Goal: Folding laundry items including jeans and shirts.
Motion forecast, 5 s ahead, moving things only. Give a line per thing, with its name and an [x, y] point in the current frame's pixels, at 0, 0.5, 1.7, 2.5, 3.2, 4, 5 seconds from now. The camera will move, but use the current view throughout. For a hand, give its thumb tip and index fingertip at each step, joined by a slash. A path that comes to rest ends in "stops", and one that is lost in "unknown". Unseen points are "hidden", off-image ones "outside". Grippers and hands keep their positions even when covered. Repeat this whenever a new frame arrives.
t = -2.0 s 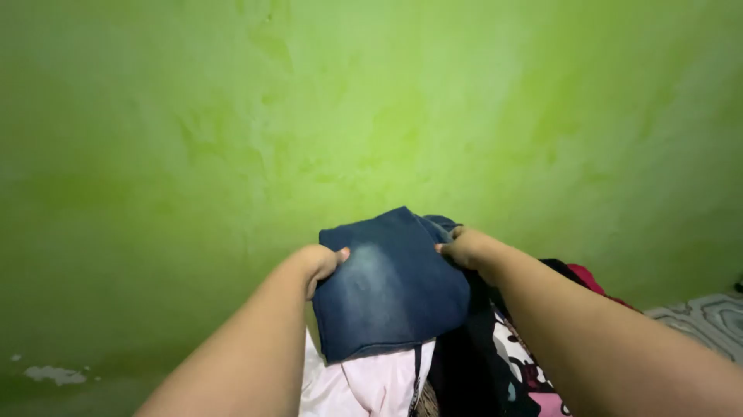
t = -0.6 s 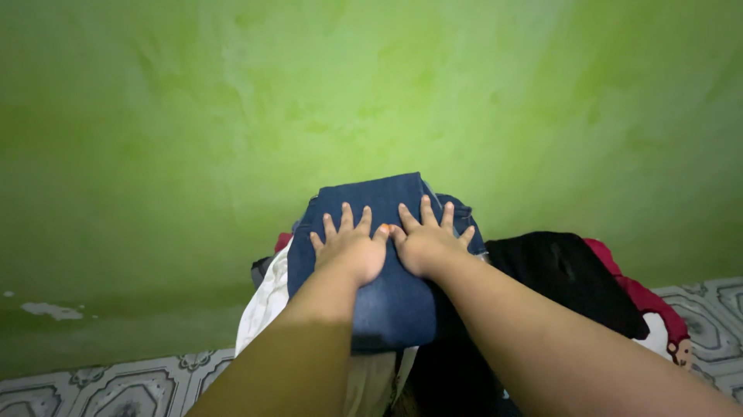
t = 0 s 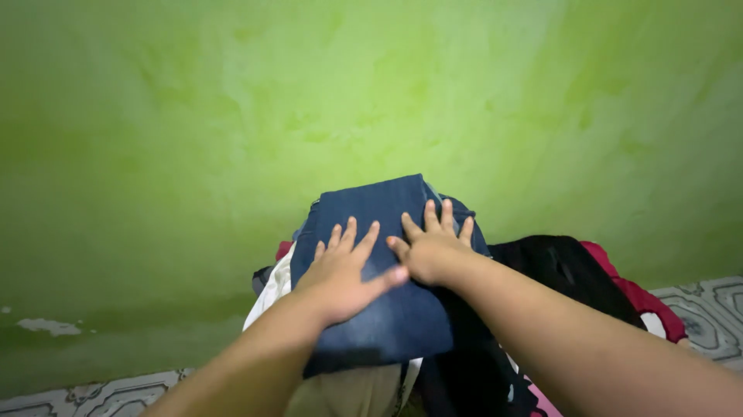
blue denim jeans: [383, 269] [382, 255] [375, 260] [374, 252] [386, 256] [384, 253] [412, 230]
left hand: [400, 274]/[371, 221] [349, 367]/[369, 248] [309, 309]/[290, 323] [314, 299]/[292, 312] [327, 319]/[311, 302] [365, 352]/[379, 268] [370, 240]/[357, 252]
right hand: [391, 244]/[406, 213] [379, 278]/[383, 235] [454, 285]/[454, 285] [443, 272]/[463, 288] [470, 285]/[481, 264] [405, 347]/[391, 260] [404, 299]/[408, 221]

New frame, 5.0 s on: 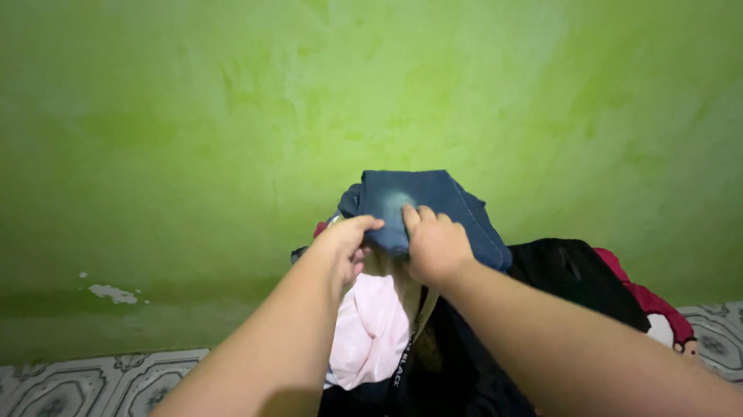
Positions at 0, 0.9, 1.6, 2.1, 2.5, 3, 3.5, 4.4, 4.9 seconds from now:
blue denim jeans: [416, 214] [427, 140] [425, 240] [414, 254] [423, 272] [412, 248] [407, 251] [398, 251] [407, 243]
left hand: [381, 223]/[370, 234] [446, 122]/[422, 95] [375, 216]/[372, 209] [361, 226]/[328, 208] [368, 207]/[339, 214] [344, 166]/[341, 173] [355, 211]/[316, 221] [361, 284]/[352, 286] [374, 243]/[356, 278]
right hand: [405, 267]/[411, 205] [467, 130]/[453, 128] [473, 225]/[518, 224] [465, 264]/[498, 259] [451, 204]/[464, 224] [455, 173]/[452, 180] [445, 213]/[455, 226] [465, 287]/[452, 266] [448, 232]/[450, 252]

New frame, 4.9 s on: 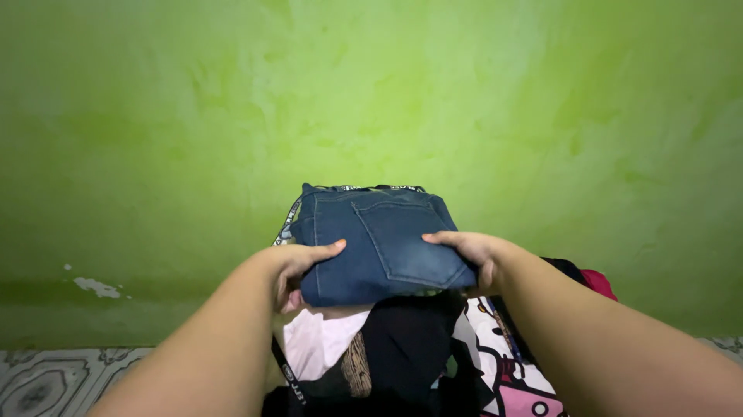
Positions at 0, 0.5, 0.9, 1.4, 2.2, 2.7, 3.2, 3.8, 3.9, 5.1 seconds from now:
blue denim jeans: [381, 247] [394, 233] [454, 213] [668, 222] outside outside outside [723, 258] [701, 262] [567, 345]
left hand: [344, 244]/[325, 279] [349, 214]/[357, 236] [387, 174]/[397, 194] [545, 190]/[532, 202] [650, 205]/[637, 216] [686, 206]/[667, 216] [683, 206]/[667, 216] [637, 246]/[625, 256] [624, 253]/[612, 263] [542, 338]/[515, 346]
right hand: [423, 239]/[428, 261] [444, 218]/[438, 227] [499, 196]/[486, 200] [668, 203]/[650, 206] outside outside outside outside/[730, 257] [732, 261]/[715, 263] [602, 347]/[598, 353]

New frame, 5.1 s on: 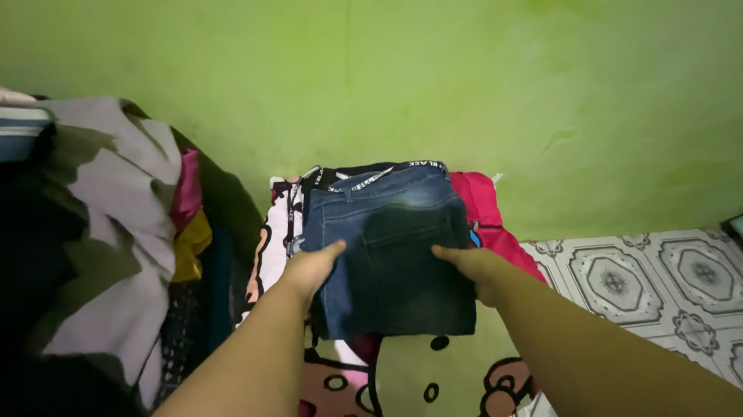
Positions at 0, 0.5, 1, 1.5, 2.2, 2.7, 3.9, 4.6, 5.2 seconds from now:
blue denim jeans: [388, 253] [384, 233] [379, 250] [385, 242] [376, 240] [383, 226] outside stops
left hand: [343, 248]/[318, 259] [324, 231]/[314, 231] [340, 300]/[306, 287] [344, 284]/[291, 215] [373, 255]/[358, 226] [323, 132]/[320, 145] unknown
right hand: [433, 252]/[435, 258] [431, 229]/[424, 224] [443, 291]/[444, 289] [440, 251]/[476, 209] [387, 251]/[401, 220] [440, 136]/[420, 159] unknown

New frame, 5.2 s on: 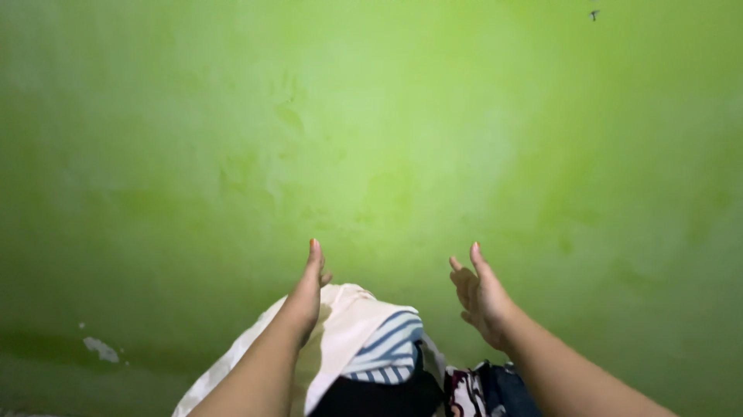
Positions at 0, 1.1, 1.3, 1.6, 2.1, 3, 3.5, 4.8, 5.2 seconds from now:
pale pink garment: [334, 336] [346, 341] [341, 343] [327, 339] [308, 304] [337, 309] [321, 319] [345, 309] [329, 289]
left hand: [314, 241]/[318, 250] [301, 254]/[318, 284] [303, 252]/[321, 281] [326, 266]/[333, 275] [331, 255]/[338, 262] [330, 274]/[337, 282] [308, 279]/[320, 261] [289, 266]/[294, 233] [240, 227]/[232, 208]
right hand: [479, 244]/[454, 257] [358, 339]/[370, 352] [360, 320]/[363, 329] [364, 255]/[355, 265] [326, 263]/[332, 276] [354, 261]/[404, 253] [330, 281]/[337, 277] [412, 286]/[430, 266] [429, 288]/[443, 269]

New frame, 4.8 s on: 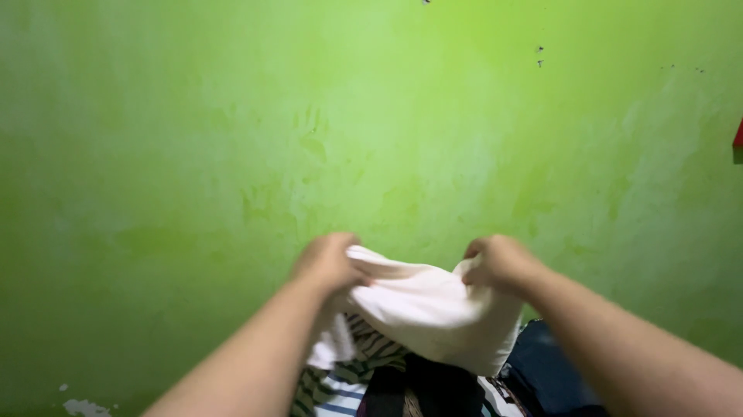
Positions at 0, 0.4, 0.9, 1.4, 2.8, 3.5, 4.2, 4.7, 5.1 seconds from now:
pale pink garment: [424, 307] [401, 295] [387, 283] [413, 324] [418, 287] [431, 289] [430, 289] [427, 298] [435, 299]
left hand: [370, 281]/[362, 254] [306, 257]/[296, 240] [278, 228]/[264, 239] [342, 225]/[338, 227] [393, 210]/[387, 210] [390, 274]/[382, 274] [415, 238]/[430, 268] [368, 259]/[369, 278] [405, 241]/[407, 249]
right hand: [463, 282]/[466, 266] [473, 282]/[477, 267] [520, 259]/[520, 261] [473, 268]/[478, 268] [428, 246]/[420, 248] [505, 174]/[463, 179] [449, 211]/[441, 214] [447, 216]/[438, 221] [459, 210]/[453, 210]

